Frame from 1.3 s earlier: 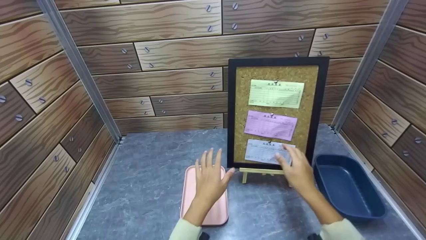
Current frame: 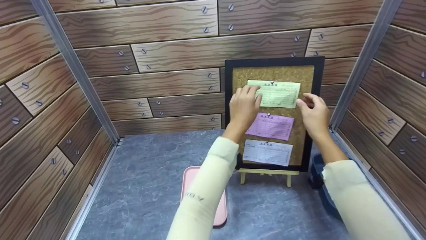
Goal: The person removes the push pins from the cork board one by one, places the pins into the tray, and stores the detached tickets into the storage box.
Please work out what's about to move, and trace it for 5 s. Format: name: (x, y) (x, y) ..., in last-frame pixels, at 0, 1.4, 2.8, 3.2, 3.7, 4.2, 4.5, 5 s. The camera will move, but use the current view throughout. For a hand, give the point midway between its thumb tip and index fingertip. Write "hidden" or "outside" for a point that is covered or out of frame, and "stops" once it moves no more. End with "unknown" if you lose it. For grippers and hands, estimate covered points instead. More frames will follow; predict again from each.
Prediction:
small metal push pin: (272, 82) (272, 82) (273, 82) (273, 82) (273, 82) (273, 85) (272, 87) (259, 95)
left hand: (265, 95) (276, 86) (277, 86) (278, 86) (277, 87) (278, 90) (276, 92) (265, 98)

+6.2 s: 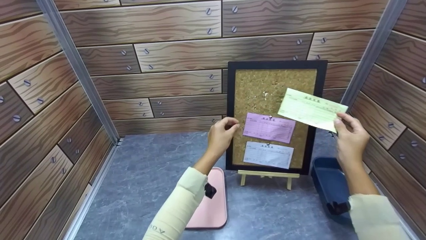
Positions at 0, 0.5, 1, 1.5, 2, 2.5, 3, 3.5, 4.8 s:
light green paper ticket: (312, 110) (329, 124) (340, 140) (346, 156) (349, 169) (350, 177) (348, 179) (347, 182) (339, 190)
small metal push pin: (238, 125) (229, 140) (221, 156) (215, 167) (210, 176) (209, 184) (207, 190) (206, 193) hidden
left hand: (244, 127) (235, 142) (228, 158) (221, 169) (218, 178) (216, 187) (214, 190) (214, 193) (216, 189)
right hand: (338, 120) (353, 136) (363, 152) (368, 169) (373, 181) (373, 187) (372, 190) (368, 191) (374, 188)

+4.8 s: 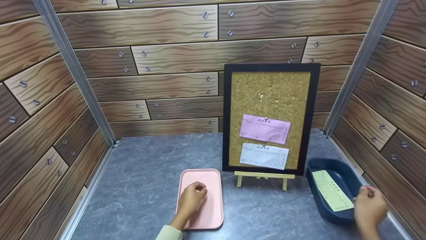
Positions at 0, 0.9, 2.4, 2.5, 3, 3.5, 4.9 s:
left hand: (213, 190) (228, 165) (268, 121) (269, 120) stops
right hand: (367, 187) (332, 162) (293, 132) (292, 132) (291, 130) stops

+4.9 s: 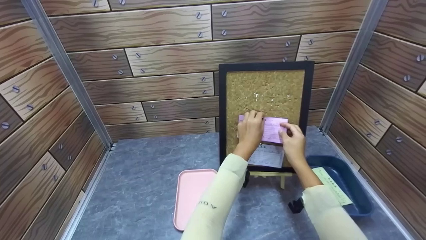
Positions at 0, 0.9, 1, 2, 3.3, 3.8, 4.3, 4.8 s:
purple paper ticket: (265, 129) (265, 129) (265, 129) (265, 129) (279, 127) (292, 127) (304, 127) (318, 130)
small metal push pin: (263, 118) (263, 118) (263, 118) (263, 120) (229, 130) (220, 135) (212, 141) (205, 148)
left hand: (268, 120) (267, 121) (268, 121) (268, 124) (234, 133) (226, 137) (218, 142) (211, 149)
right hand: (285, 130) (285, 130) (285, 130) (286, 129) (302, 130) (315, 130) (329, 132) (341, 135)

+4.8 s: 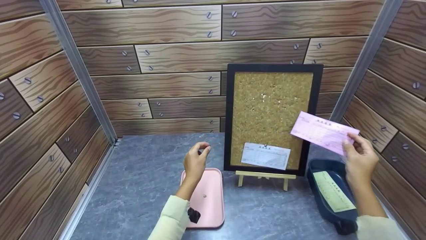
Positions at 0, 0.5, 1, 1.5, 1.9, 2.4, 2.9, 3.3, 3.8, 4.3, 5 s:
purple paper ticket: (324, 133) (334, 137) (342, 142) (344, 148) (344, 159) (352, 176) (347, 171) (345, 178) (338, 185) (337, 188) (336, 190)
small metal push pin: (210, 147) (207, 155) (205, 162) (201, 169) (201, 175) (200, 179) (201, 182) (202, 187) (201, 189) stops
left hand: (216, 148) (214, 157) (211, 163) (208, 170) (207, 176) (207, 180) (208, 183) (209, 187) (207, 190) stops
right hand: (348, 140) (357, 144) (365, 149) (366, 155) (363, 163) (361, 171) (356, 168) (355, 176) (358, 186) (355, 191) (356, 197)

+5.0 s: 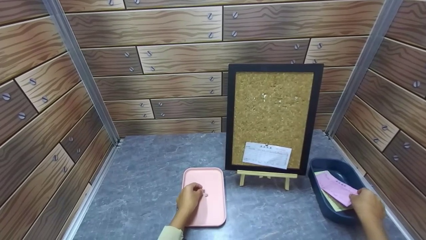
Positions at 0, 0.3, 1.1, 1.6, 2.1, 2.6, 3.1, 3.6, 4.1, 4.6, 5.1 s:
left hand: (209, 190) (210, 185) (233, 161) (252, 150) (263, 147) (270, 148) stops
right hand: (357, 196) (352, 192) (315, 166) (303, 159) (295, 157) (293, 155) stops

